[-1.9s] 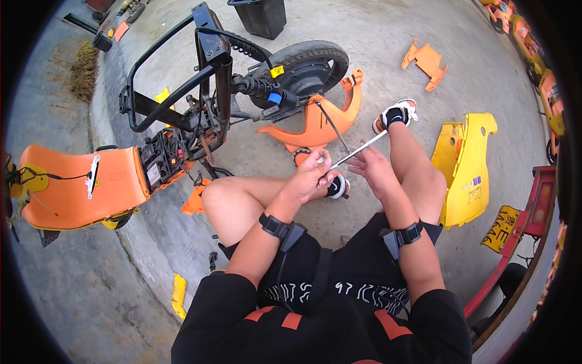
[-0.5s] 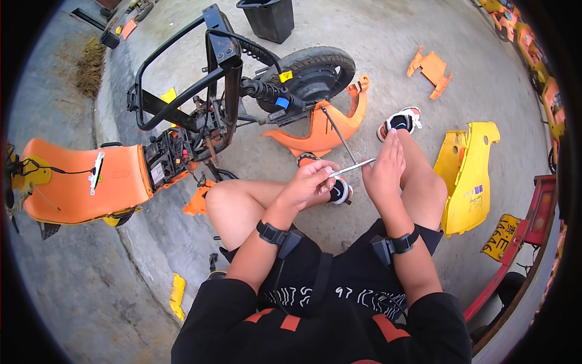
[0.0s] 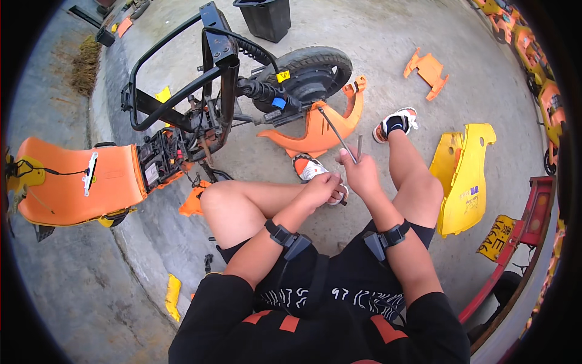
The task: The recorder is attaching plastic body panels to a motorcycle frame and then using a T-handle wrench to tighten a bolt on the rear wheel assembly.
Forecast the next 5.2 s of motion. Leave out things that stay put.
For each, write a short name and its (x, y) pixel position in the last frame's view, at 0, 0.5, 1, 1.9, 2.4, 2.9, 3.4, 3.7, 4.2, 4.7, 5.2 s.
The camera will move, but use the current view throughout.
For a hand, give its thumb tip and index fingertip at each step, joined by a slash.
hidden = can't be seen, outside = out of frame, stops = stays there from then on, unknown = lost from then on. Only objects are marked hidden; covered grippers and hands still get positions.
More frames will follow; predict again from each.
metal T-handle socket wrench: (343, 143) (332, 150) (343, 146) (337, 148) (346, 145) (339, 145) (347, 144) (348, 142) (342, 146) (349, 144) (337, 149)
left hand: (338, 170)/(345, 180) (327, 170)/(334, 181) (330, 166)/(342, 166) (327, 166)/(336, 174) (338, 166)/(349, 161) (308, 150)/(330, 174) (326, 164)/(340, 174) (337, 172)/(346, 182) (322, 157)/(336, 186) (328, 164)/(339, 181) (330, 160)/(339, 175)
right hand: (341, 153)/(344, 148) (337, 177)/(330, 159) (363, 153)/(367, 139) (361, 160)/(373, 131) (338, 163)/(333, 153) (354, 162)/(345, 146) (375, 156)/(408, 130) (342, 152)/(341, 144) (357, 166)/(346, 143) (364, 159)/(387, 145) (345, 167)/(342, 146)

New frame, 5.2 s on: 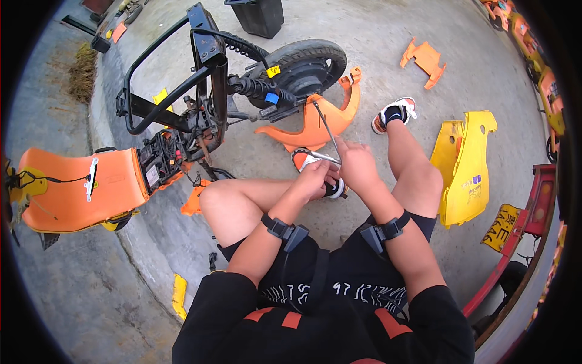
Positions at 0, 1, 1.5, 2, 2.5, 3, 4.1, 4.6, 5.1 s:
metal T-handle socket wrench: (334, 142) (343, 136) (333, 144) (343, 134) (337, 132) (334, 149) (378, 128) (361, 141) (359, 145)
left hand: (327, 153)/(337, 168) (337, 167)/(344, 159) (315, 152)/(327, 178) (326, 159)/(338, 169) (308, 142)/(329, 158) (328, 175)/(332, 187) (310, 106)/(299, 108) stops
right hand: (343, 160)/(338, 138) (336, 149)/(336, 145) (338, 165)/(328, 152) (356, 154)/(361, 142) (350, 150)/(343, 133) (337, 175)/(335, 170) (382, 130)/(371, 130) (370, 142)/(360, 142) (370, 150)/(360, 145)

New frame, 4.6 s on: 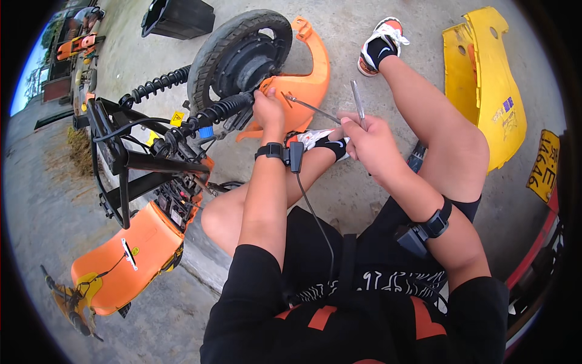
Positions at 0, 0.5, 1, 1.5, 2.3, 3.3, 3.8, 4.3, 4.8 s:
metal T-handle socket wrench: (334, 119) (338, 119) (333, 121) (329, 127) (317, 134) (323, 132) (320, 134) (321, 131) (305, 126)
right hand: (344, 119)/(335, 118) (352, 121)/(340, 117) (351, 125)/(338, 124) (346, 131)/(334, 129) (332, 142)/(324, 144) (340, 137)/(327, 136) (336, 139)/(324, 140) (328, 138)/(322, 132) (317, 155)/(312, 131)

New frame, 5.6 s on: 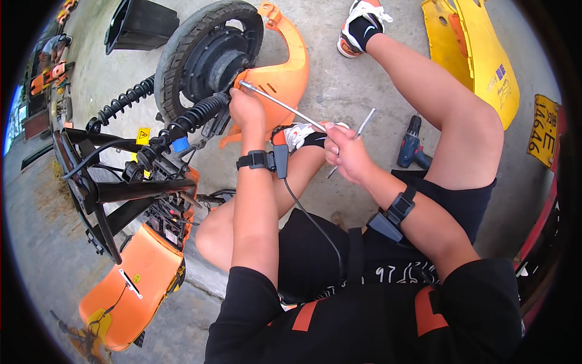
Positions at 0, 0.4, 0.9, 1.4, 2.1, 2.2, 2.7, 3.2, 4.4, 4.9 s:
metal T-handle socket wrench: (307, 119) (289, 128) (296, 116) (319, 112) (295, 112) (299, 115) (313, 116) (301, 112) (300, 118) (308, 117)
left hand: (245, 86)/(241, 95) (248, 82)/(243, 94) (321, 147)/(325, 162) (340, 144)/(340, 155) (324, 147)/(338, 166) (334, 150)/(344, 168) (338, 150)/(343, 162) (319, 142)/(333, 156) (335, 152)/(339, 173) (339, 154)/(340, 163)
right hand: (329, 125)/(315, 129) (314, 156)/(303, 131) (324, 139)/(310, 119) (350, 126)/(344, 122) (325, 135)/(323, 125) (330, 133)/(325, 117) (330, 140)/(318, 130) (333, 131)/(328, 120) (333, 134)/(324, 119) (329, 154)/(321, 120)

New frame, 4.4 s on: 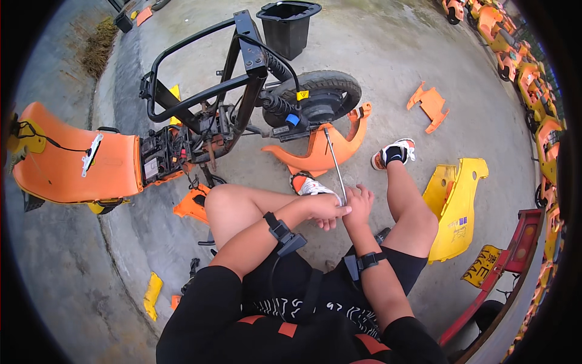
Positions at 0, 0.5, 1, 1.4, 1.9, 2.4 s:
left hand: (349, 203)/(337, 219) (348, 206)/(344, 212) (344, 189)/(342, 204) (344, 196)/(343, 206) (342, 203)/(339, 210) (347, 195)/(339, 215)
right hand: (345, 197)/(347, 186) (347, 200)/(348, 183) (352, 193)/(350, 180) (365, 193)/(386, 171) (351, 181)/(345, 178) (342, 199)/(343, 176)

